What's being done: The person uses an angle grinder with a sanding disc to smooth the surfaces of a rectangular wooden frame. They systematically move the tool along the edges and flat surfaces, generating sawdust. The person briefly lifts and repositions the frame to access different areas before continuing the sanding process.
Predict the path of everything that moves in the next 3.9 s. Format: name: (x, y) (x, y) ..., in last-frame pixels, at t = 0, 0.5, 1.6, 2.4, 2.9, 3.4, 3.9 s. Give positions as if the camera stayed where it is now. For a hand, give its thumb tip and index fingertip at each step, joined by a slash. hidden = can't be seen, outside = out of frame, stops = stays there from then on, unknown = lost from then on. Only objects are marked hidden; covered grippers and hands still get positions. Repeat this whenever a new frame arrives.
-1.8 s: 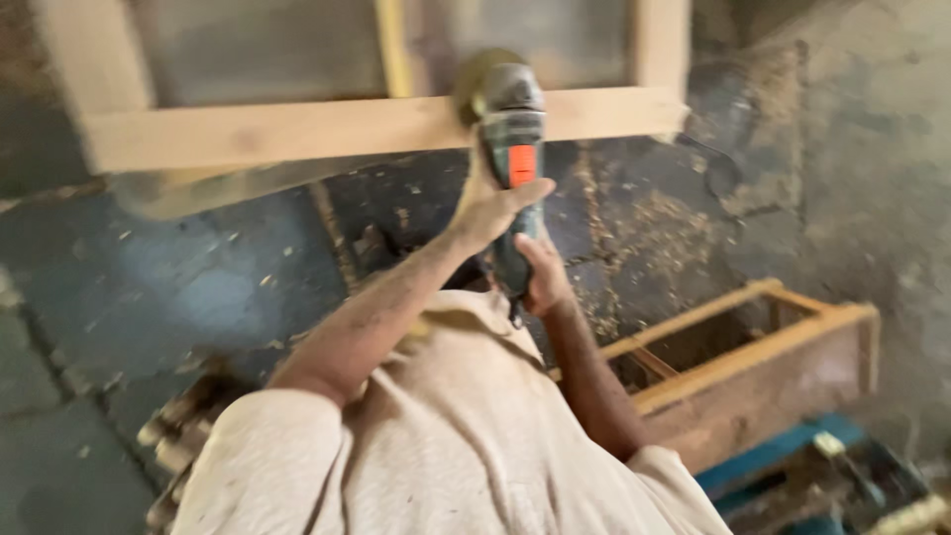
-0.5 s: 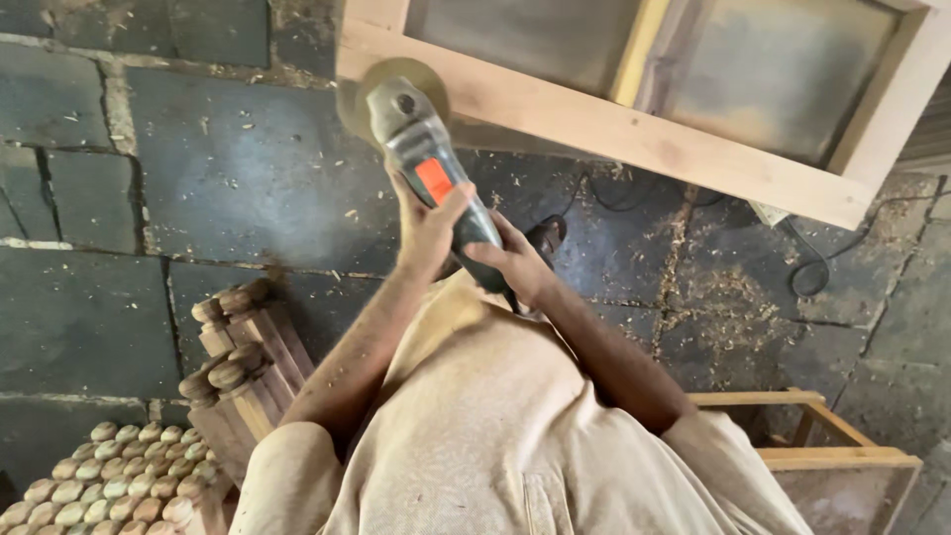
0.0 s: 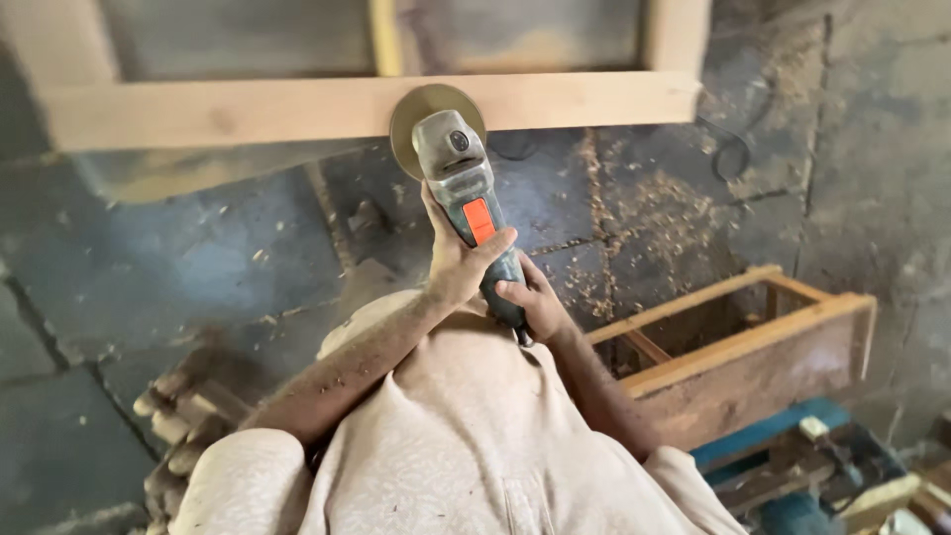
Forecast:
angle grinder with orange switch: (470, 208) (663, 164) (562, 165) (324, 205) (171, 214) (363, 180) (511, 137)
left hand: (507, 233)/(432, 171) (708, 198)/(645, 118) (603, 188)/(540, 120) (345, 225)/(268, 198) (194, 215)/(120, 190) (394, 190)/(308, 164) (554, 155)/(462, 108)
right hand: (501, 286)/(493, 252) (662, 247)/(645, 218) (579, 240)/(564, 222) (386, 265)/(378, 244) (252, 265)/(253, 242) (416, 245)/(408, 222) (545, 212)/(529, 192)

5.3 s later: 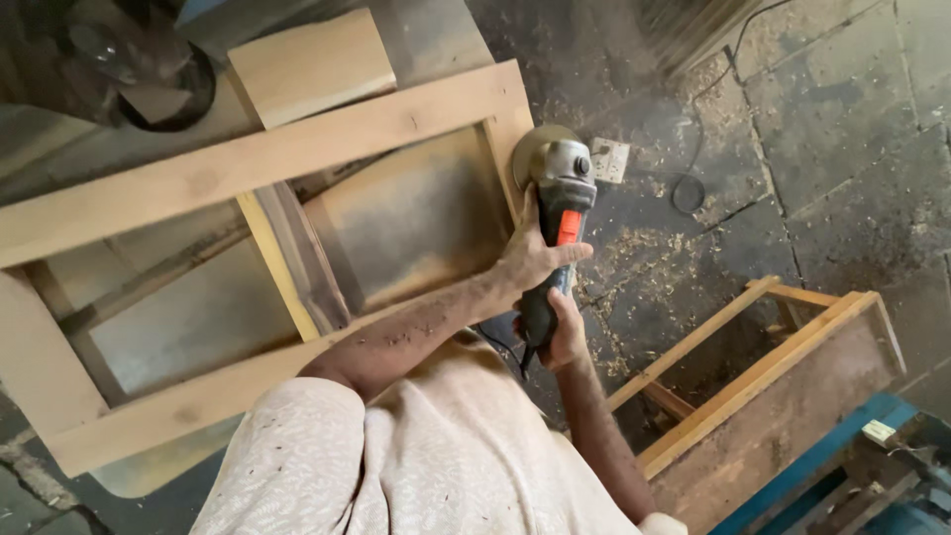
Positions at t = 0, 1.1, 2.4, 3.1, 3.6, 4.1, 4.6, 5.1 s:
angle grinder with orange switch: (559, 220) (539, 193) (560, 344) (562, 193) (606, 187) (597, 193) (584, 183) (476, 198)
rectangular wooden frame with crossbar: (282, 265) (282, 265) (282, 265) (282, 265) (351, 241) (343, 262) (372, 263) (372, 263)
left hand: (589, 248)/(548, 180) (570, 221)/(536, 147) (583, 378)/(536, 295) (592, 217)/(535, 144) (425, 370)/(392, 295) (396, 369)/(404, 315) (599, 218)/(564, 203) (517, 213)/(468, 184)
right hand: (557, 290)/(534, 284) (530, 265)/(508, 258) (547, 408)/(541, 373) (548, 266)/(535, 249) (602, 272)/(590, 238) (592, 260)/(581, 234) (579, 249)/(564, 237) (503, 256)/(481, 258)

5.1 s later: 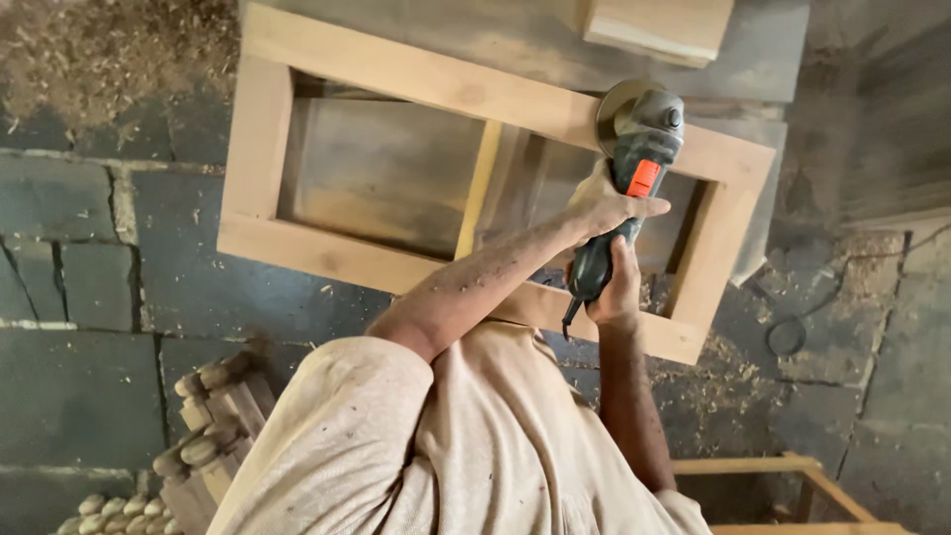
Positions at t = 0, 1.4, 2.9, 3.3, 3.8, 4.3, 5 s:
angle grinder with orange switch: (632, 175) (326, 112) (655, 164) (730, 174) (737, 149) (634, 109) (288, 125)
left hand: (663, 207)/(626, 165) (348, 113)/(334, 98) (692, 191)/(659, 148) (767, 204)/(730, 154) (774, 180)/(735, 123) (669, 131)/(629, 91) (316, 121)/(315, 117)
right hand: (623, 238)/(599, 230) (359, 172)/(357, 169) (642, 231)/(630, 221) (705, 236)/(689, 226) (717, 214)/(691, 210) (631, 175)/(611, 176) (319, 176)/(327, 169)

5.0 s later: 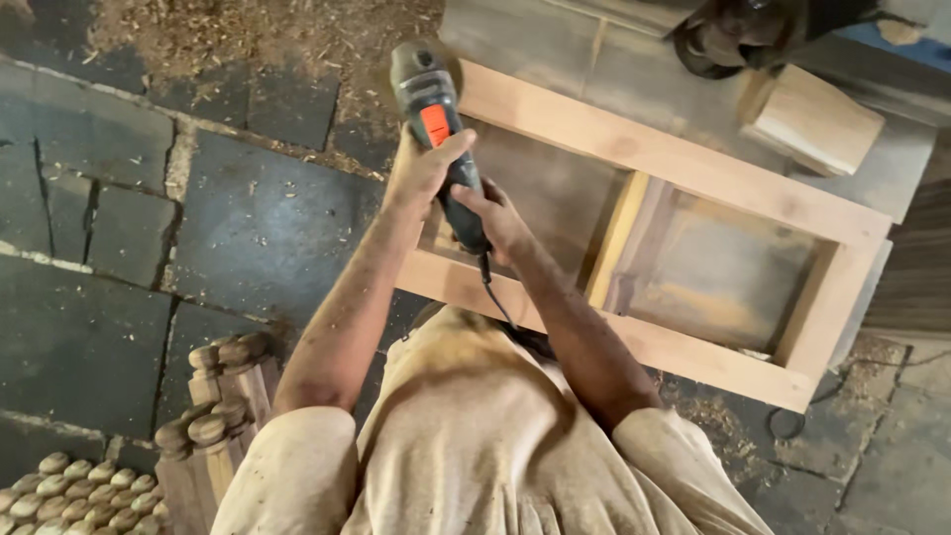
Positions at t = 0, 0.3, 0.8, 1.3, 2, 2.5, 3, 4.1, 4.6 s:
angle grinder with orange switch: (438, 131) (504, 142) (717, 215) (811, 242) (755, 215) (696, 199) (688, 229) (642, 381) (661, 225)
left hand: (470, 136)/(458, 129) (539, 155)/(507, 131) (752, 244)/(711, 201) (841, 277)/(792, 222) (788, 242)/(751, 202) (724, 223)/(686, 181) (718, 257)/(659, 188) (691, 422)/(655, 341) (707, 244)/(668, 184)
right hand: (461, 189)/(457, 181) (521, 203)/(512, 194) (703, 276)/(687, 266) (789, 295)/(768, 287) (737, 268)/(714, 258) (679, 251)/(663, 244) (673, 282)/(656, 273) (605, 441)/(597, 417) (644, 282)/(630, 267)

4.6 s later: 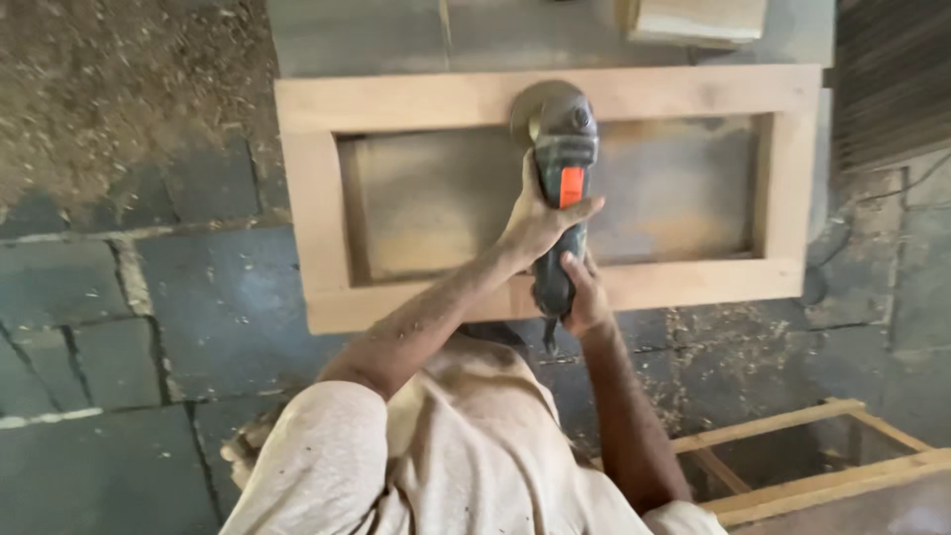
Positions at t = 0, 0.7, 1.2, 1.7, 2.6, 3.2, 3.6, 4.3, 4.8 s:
angle grinder with orange switch: (562, 186) (322, 226) (579, 263) (606, 306) (588, 332) (581, 302) (597, 189) (559, 269) (565, 297)
left hand: (600, 196)/(553, 140) (351, 242)/(346, 223) (611, 301)/(558, 211) (640, 343)/(583, 255) (622, 364)/(572, 281) (612, 329)/(577, 249) (628, 215)/(590, 142) (589, 294)/(532, 221) (598, 325)/(544, 248)
right hand: (568, 248)/(557, 232) (346, 307)/(365, 274) (564, 346)/(551, 329) (596, 380)/(576, 356) (570, 404)/(560, 377) (560, 368)/(551, 348) (579, 259)/(567, 245) (550, 339)/(543, 318) (558, 363)/(547, 346)

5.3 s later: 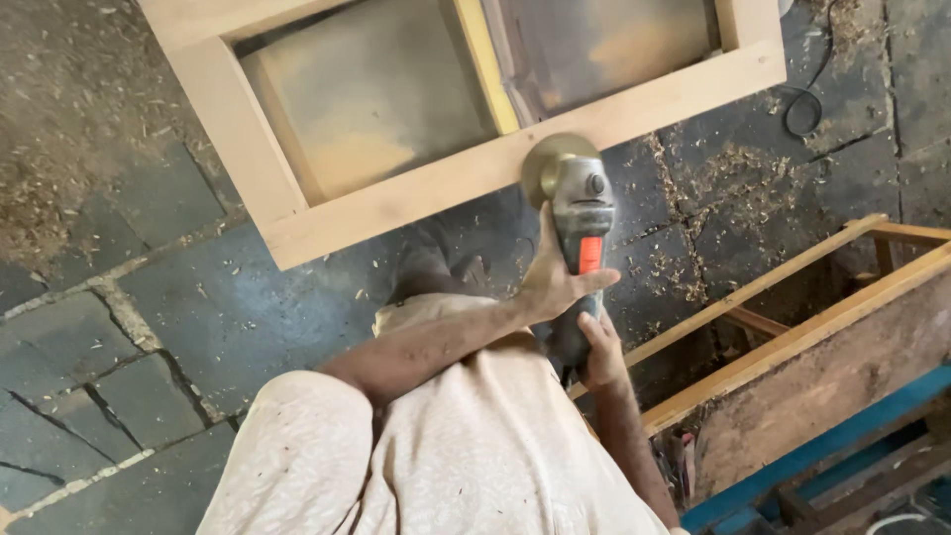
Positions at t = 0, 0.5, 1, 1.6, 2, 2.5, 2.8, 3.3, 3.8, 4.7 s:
angle grinder with orange switch: (580, 247) (561, 204) (543, 107) (576, 195) (598, 192) (499, 223) (368, 276) (289, 321) (477, 235) (674, 131)
left hand: (617, 277)/(551, 198) (599, 232)/(537, 160) (585, 123)/(513, 50) (613, 219)/(534, 148) (630, 222)/(564, 146) (525, 253)/(452, 191) (384, 296)/(310, 273) (309, 330)/(236, 314) (513, 263)/(427, 204) (721, 157)/(626, 80)
right hand: (582, 316)/(568, 289) (572, 280)/(561, 257) (554, 187)/(542, 171) (582, 268)/(570, 247) (600, 268)/(587, 246) (532, 297)/(521, 270) (426, 330)/(420, 294) (355, 364)/(361, 311) (512, 312)/(507, 270) (681, 209)/(652, 204)

